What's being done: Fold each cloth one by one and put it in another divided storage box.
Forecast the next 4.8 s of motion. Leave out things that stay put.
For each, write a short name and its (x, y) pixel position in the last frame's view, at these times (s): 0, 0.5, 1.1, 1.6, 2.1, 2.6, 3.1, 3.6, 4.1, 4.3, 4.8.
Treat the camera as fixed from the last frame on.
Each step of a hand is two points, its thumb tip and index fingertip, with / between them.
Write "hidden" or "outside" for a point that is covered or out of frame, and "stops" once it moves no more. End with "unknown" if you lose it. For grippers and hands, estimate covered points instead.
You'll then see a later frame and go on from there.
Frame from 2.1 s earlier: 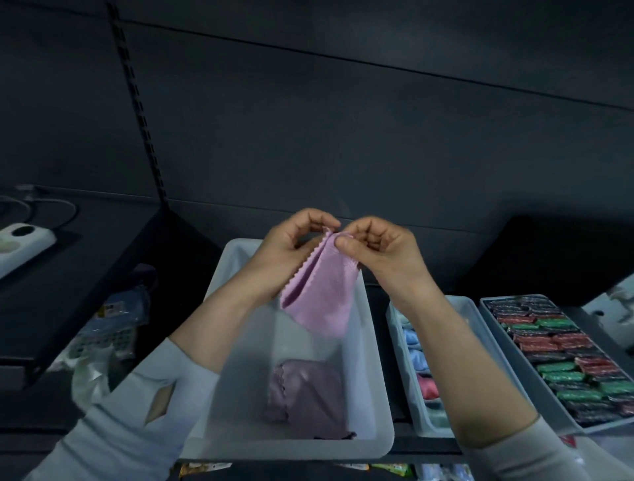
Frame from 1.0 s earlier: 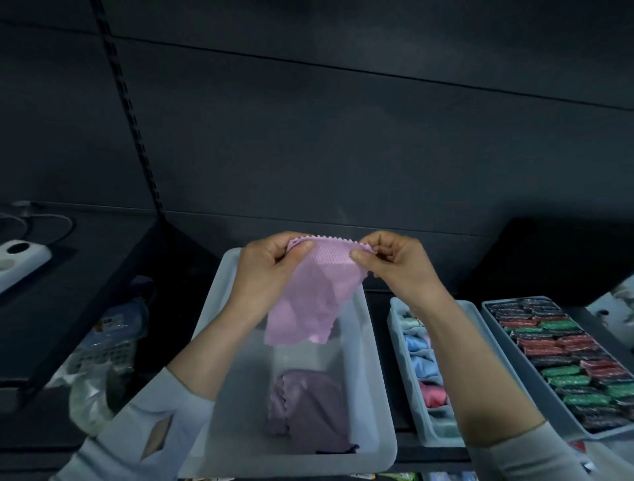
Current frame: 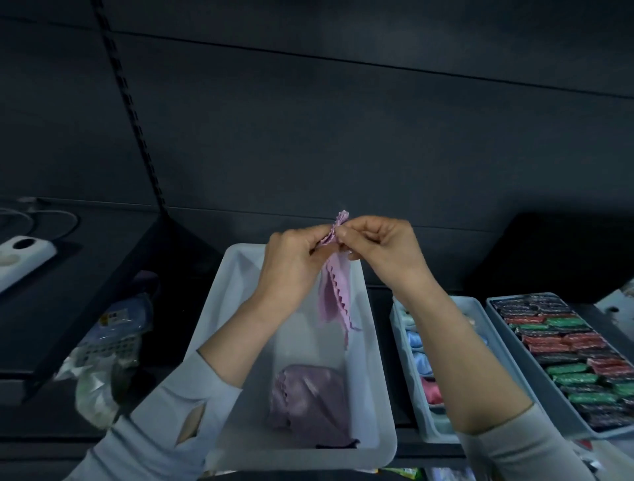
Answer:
pink cloth: (336, 283) (325, 261) (331, 285) (335, 283) (313, 279) (329, 289) (380, 340) (470, 382) (473, 423) stops
left hand: (340, 240)/(342, 241) (317, 211)/(326, 207) (316, 283)/(329, 271) (333, 281)/(337, 276) (311, 278)/(313, 271) (328, 302)/(340, 287) (359, 335)/(380, 332) (436, 373)/(455, 371) (452, 445)/(449, 434) (451, 438)/(450, 435) (364, 360)/(368, 342)
right hand: (338, 230)/(334, 233) (328, 281)/(319, 271) (341, 288)/(331, 277) (365, 265)/(347, 261) (328, 297)/(327, 285) (337, 300)/(338, 291) (392, 339)/(395, 335) (481, 397)/(465, 374) (481, 422)/(474, 410) (475, 422)/(468, 405) (432, 363)/(426, 365)

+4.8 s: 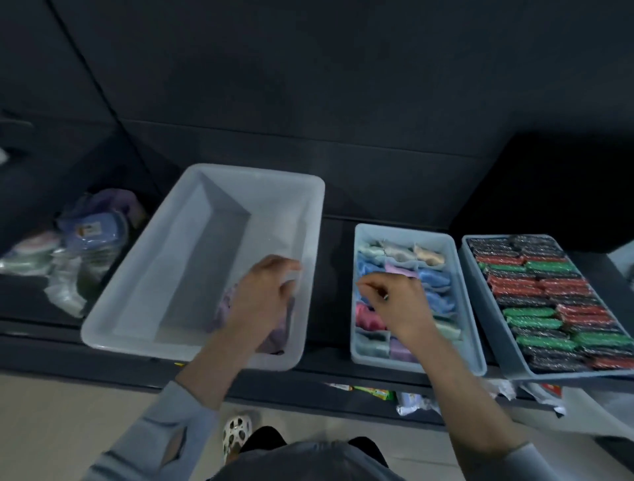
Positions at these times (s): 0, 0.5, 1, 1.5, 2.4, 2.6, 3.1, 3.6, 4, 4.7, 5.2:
pink cloth: (253, 319) (246, 282) (243, 224) (243, 234) (219, 207) (226, 216) (202, 201) (226, 189) (226, 213) (233, 182) (259, 184)
left hand: (291, 279)/(300, 263) (243, 260)/(242, 266) (223, 199)/(216, 201) (234, 183)/(241, 185) (229, 133)/(245, 167) (244, 173)/(251, 151) (205, 130)/(186, 157) (225, 145)/(220, 145) (247, 143)/(236, 145) (260, 174)/(259, 135) (268, 243)/(272, 225)
right hand: (365, 289)/(359, 290) (287, 258)/(284, 255) (283, 230)/(261, 211) (264, 173)/(264, 173) (244, 151)/(244, 145) (246, 156)/(237, 148) (256, 161)/(262, 123) (248, 148)/(271, 146) (260, 127)/(260, 128) (252, 130)/(247, 95) (268, 119)/(273, 83)

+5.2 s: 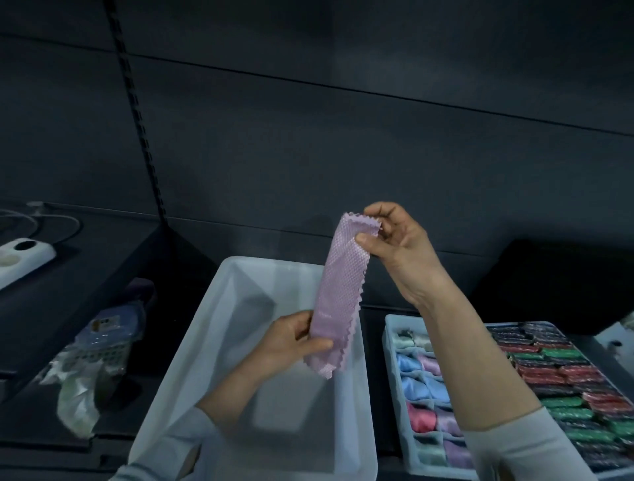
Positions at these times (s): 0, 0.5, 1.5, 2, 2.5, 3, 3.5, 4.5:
pink cloth: (340, 293) (333, 339) (353, 319) (339, 291) (329, 285) (346, 291) (408, 332) (488, 404)
left hand: (330, 343)/(332, 325) (322, 295)/(330, 286) (339, 296)/(348, 287) (336, 289)/(341, 281) (323, 302)/(335, 282) (350, 309)/(349, 297) (395, 340)/(400, 325) (486, 397)/(482, 381)
right hand: (354, 240)/(363, 215) (334, 292)/(332, 311) (363, 282)/(348, 269) (347, 292)/(346, 289) (344, 306)/(342, 297) (356, 306)/(373, 317) (412, 347)/(427, 338) (494, 399)/(492, 407)

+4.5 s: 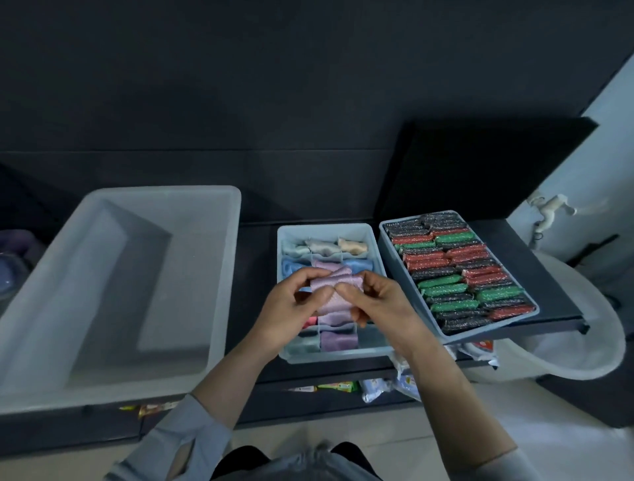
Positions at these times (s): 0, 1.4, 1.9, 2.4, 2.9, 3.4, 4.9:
pink cloth: (335, 294) (368, 338) stops
left hand: (331, 287)/(331, 273) (336, 334)/(333, 341) (327, 307)/(332, 301) (314, 245)/(324, 241) (294, 251)/(299, 246) (297, 246)/(302, 244) (296, 283)/(299, 278)
right hand: (339, 288)/(348, 295) (377, 329)/(373, 318) (364, 279)/(359, 278) (355, 247)/(344, 238) (338, 250)/(334, 244) (336, 249)/(330, 246) (325, 292)/(327, 283)

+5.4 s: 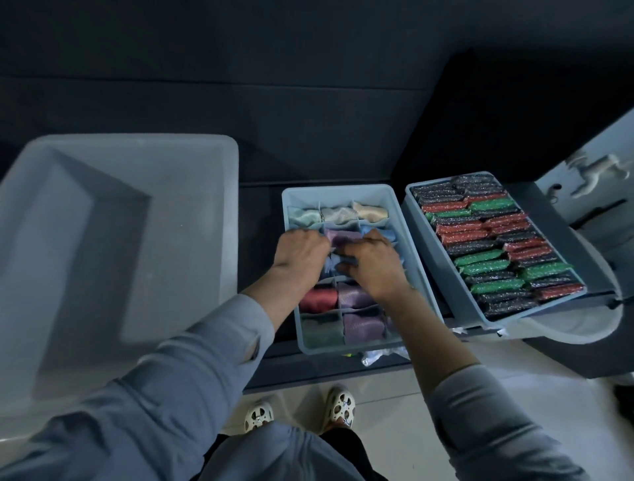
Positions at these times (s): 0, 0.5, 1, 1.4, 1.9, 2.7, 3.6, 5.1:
light blue divided box of cloths: (355, 266) (355, 266) (355, 266) (355, 266) (355, 266) (349, 262) (317, 231) (276, 253)
light blue box of glittery sponges: (489, 244) (489, 244) (489, 244) (489, 244) (489, 244) (489, 244) (485, 246) (419, 258)
left hand: (313, 251)/(316, 242) (318, 283)/(323, 282) (311, 283)/(322, 282) (354, 291)/(356, 283) (359, 319)/(369, 313) (352, 345)/(354, 290) (317, 319)/(321, 284) (401, 234)/(371, 200)
right hand: (338, 265)/(335, 249) (351, 302)/(345, 288) (399, 298)/(389, 283) (394, 295)/(381, 279) (386, 321)/(384, 312) (429, 299)/(414, 260) (451, 260)/(433, 255) (402, 209)/(398, 195)

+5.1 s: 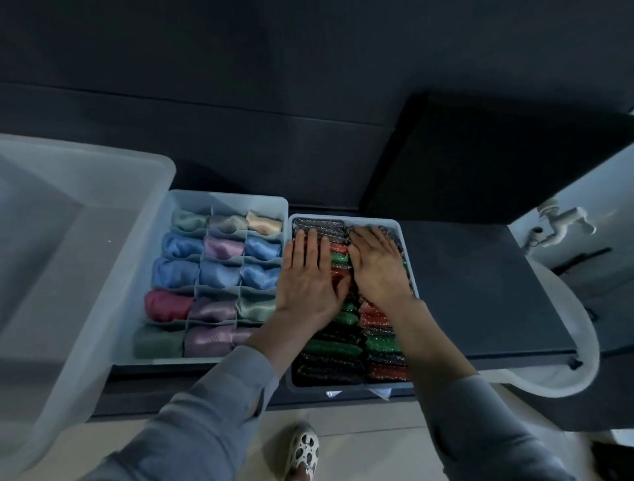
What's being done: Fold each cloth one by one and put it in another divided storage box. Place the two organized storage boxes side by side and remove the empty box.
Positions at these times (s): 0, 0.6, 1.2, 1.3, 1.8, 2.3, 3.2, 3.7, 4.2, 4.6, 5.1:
light blue divided box of cloths: (216, 278) (216, 278) (216, 278) (216, 278) (216, 278) (201, 277) (174, 271) stops
light blue box of glittery sponges: (351, 301) (351, 301) (351, 301) (351, 301) (345, 306) (336, 285) (323, 257) stops
large white plastic bin: (45, 283) (45, 283) (45, 283) (45, 283) (45, 283) (45, 283) (45, 283) (40, 290) (13, 328) outside outside
left hand: (347, 271)/(322, 231) (354, 287)/(332, 245) (369, 389)/(339, 312) (365, 393)/(335, 310) (282, 416)/(270, 322) (215, 385)/(245, 356) outside outside outside outside outside
right hand: (354, 245)/(355, 229) (369, 282)/(377, 253) (365, 340)/(377, 309) (364, 333)/(374, 306) (344, 400)/(357, 320) (353, 362)/(336, 313) (157, 306)/(164, 260) (60, 319)/(90, 297) (23, 357)/(50, 333) outside unknown

